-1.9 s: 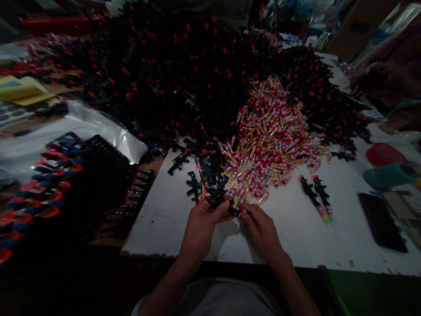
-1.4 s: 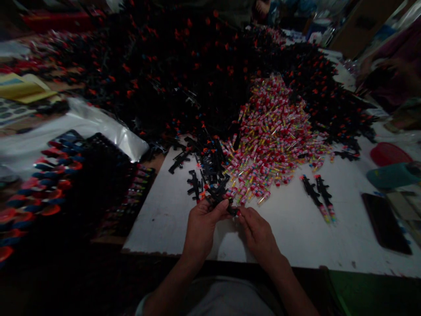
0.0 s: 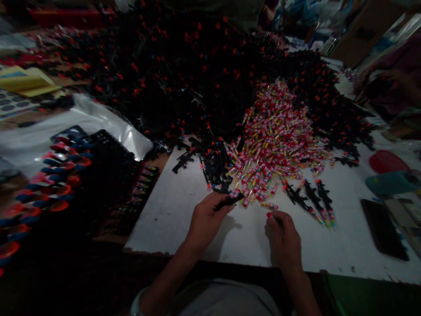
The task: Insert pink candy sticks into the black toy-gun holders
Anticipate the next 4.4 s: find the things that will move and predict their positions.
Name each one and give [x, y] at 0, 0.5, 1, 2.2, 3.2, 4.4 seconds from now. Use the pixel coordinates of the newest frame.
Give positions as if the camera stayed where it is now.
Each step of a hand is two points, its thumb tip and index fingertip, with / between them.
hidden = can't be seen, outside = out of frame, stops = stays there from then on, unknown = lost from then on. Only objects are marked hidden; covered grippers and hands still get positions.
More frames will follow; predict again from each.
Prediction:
black toy gun: [228, 201] [234, 208] [228, 208] [313, 187] stops
pink candy stick: [270, 215] [258, 212] [252, 212] [322, 209] stops
pair of black toy guns: hidden hidden hidden [219, 170] [238, 200] [225, 204]
pink candy stick: hidden [273, 206] [273, 206] [267, 208] [256, 201] [247, 210]
left hand: [234, 206]/[235, 199] [242, 212]/[236, 199] [244, 210]/[241, 209] [227, 188]/[224, 175] [226, 200]/[232, 194] [241, 208]/[239, 209]
right hand: [271, 219]/[271, 217] [258, 209]/[255, 217] [257, 218]/[248, 212] [270, 211]/[272, 204] [256, 199]/[252, 198] [248, 217]/[240, 205]

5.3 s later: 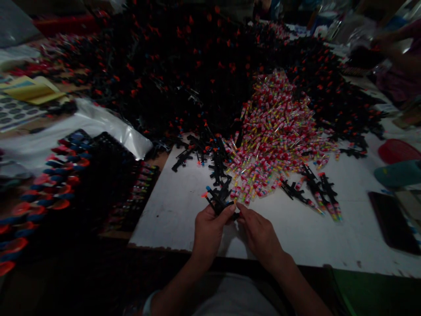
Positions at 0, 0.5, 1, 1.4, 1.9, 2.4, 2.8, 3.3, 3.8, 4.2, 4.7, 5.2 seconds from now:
pair of black toy guns: [220, 203] [227, 203] [224, 203] [228, 205] [235, 206] [297, 188] [323, 180] stops
pink candy stick: [241, 212] [243, 210] [246, 212] [250, 217] hidden hidden hidden hidden hidden hidden hidden hidden
black toy gun: hidden hidden hidden hidden [222, 178] [221, 190] [221, 192] [216, 192] [213, 194] [213, 194] [211, 193] [208, 193]
left hand: [237, 207]/[235, 207] [240, 205]/[238, 204] [242, 210]/[239, 207] [246, 214]/[243, 210] [254, 215]/[250, 219] [221, 197]/[214, 187] [219, 199]/[214, 188] [215, 200]/[215, 188] [214, 201]/[214, 189] [213, 201]/[213, 189] [213, 200]/[211, 189] [210, 200]/[208, 189]
right hand: [243, 221]/[236, 203] [246, 220]/[238, 203] [247, 217]/[241, 207] [247, 219]/[252, 196] [251, 223]/[250, 204] [305, 198]/[310, 192] [278, 198]/[266, 188] [248, 201]/[243, 197] [246, 192]/[245, 188] [254, 202]/[245, 194] [249, 194]/[252, 191] [232, 184]/[240, 180]

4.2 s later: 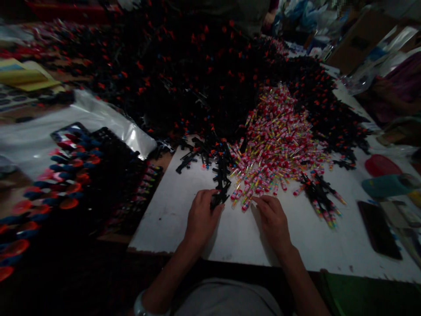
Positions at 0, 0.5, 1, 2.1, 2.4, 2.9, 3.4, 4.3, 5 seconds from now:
black toy gun: [219, 197] [217, 197] [215, 196] [212, 196] [212, 195] [213, 197] [212, 197] [215, 208] [212, 210]
bunch of pink candy sticks: [255, 202] [258, 200] hidden hidden [239, 186] [233, 194] [230, 202] [237, 207] [243, 208]
left hand: [219, 205]/[218, 193] [218, 204]/[217, 192] [216, 203]/[214, 192] [214, 202]/[213, 191] [213, 203]/[213, 191] [210, 207]/[212, 194] [208, 208]/[213, 196] [209, 214]/[212, 203] [231, 215]/[228, 212]
right hand: [258, 207]/[250, 199] [253, 199]/[256, 196] [237, 189]/[244, 185] [234, 190]/[234, 186] [237, 192]/[236, 187] [237, 200]/[237, 195] [233, 199]/[228, 198] [233, 210]/[231, 203] unknown

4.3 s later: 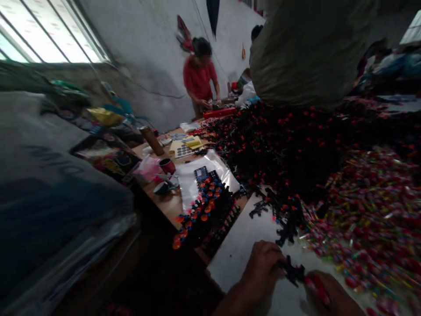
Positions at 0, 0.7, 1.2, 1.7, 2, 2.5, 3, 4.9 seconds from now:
black toy gun: [291, 270] [292, 270] [292, 261] [297, 264] [296, 263] [389, 304] hidden hidden
bunch of pink candy sticks: [318, 288] [331, 294] [342, 299] [350, 306] [345, 310] outside outside hidden
black toy gun: hidden hidden [292, 224] [292, 224] [292, 224] [292, 224] [291, 231] [286, 258]
left hand: [283, 274]/[288, 262] [316, 291]/[309, 285] [316, 280]/[312, 274] [319, 281]/[316, 277] [319, 281]/[314, 276] [323, 278]/[319, 273] [292, 245]/[285, 235] [307, 271]/[303, 270]

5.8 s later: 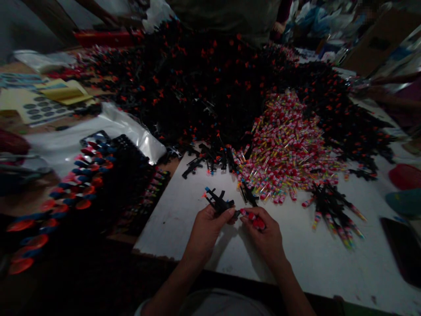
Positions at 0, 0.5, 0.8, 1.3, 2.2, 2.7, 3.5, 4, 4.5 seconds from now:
bunch of pink candy sticks: [255, 220] [245, 229] [325, 229] [258, 226] [267, 232] [263, 212] [258, 186] [250, 192] [238, 207]
black toy gun: [220, 205] [220, 202] [297, 192] hidden hidden hidden hidden hidden hidden
black toy gun: [248, 195] [248, 195] [248, 195] [235, 205] [230, 208] hidden hidden hidden hidden
left hand: [235, 210]/[234, 209] [233, 209]/[232, 208] [252, 210]/[250, 204] [248, 214]/[247, 212] [240, 210]/[239, 211] unknown
right hand: [245, 219]/[244, 213] [239, 226]/[235, 223] [306, 218]/[309, 210] [250, 220]/[249, 215] [253, 225]/[251, 221] unknown

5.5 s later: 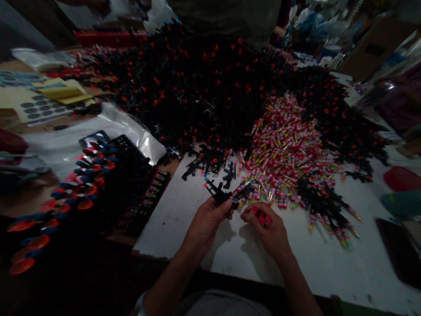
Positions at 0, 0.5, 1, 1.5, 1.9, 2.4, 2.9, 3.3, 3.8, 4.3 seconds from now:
bunch of pink candy sticks: [262, 216] [261, 216] [255, 224] [256, 233] [310, 208] [261, 198] [258, 215] [257, 210] [257, 212] [252, 217]
black toy gun: [220, 195] [224, 200] [222, 200] [232, 204] hidden hidden hidden hidden hidden hidden
black toy gun: [243, 190] [243, 190] [243, 190] [243, 190] [246, 190] [244, 193] [231, 195] [229, 199] [231, 198] [233, 197]
left hand: [233, 201]/[231, 199] [238, 205]/[235, 203] [236, 206]/[232, 205] [246, 210]/[243, 209] [244, 194]/[240, 183] [238, 183]/[238, 181] [242, 199]/[242, 205] [241, 205]/[240, 206] [243, 206]/[242, 209] [241, 206]/[241, 211]
right hand: [247, 215]/[246, 210] [249, 212]/[248, 207] [243, 218]/[240, 214] [248, 223]/[247, 223] [299, 197]/[301, 184] [255, 195]/[254, 188] [249, 215]/[249, 202] [249, 217]/[251, 206] [250, 214]/[251, 209] [248, 220]/[247, 215]

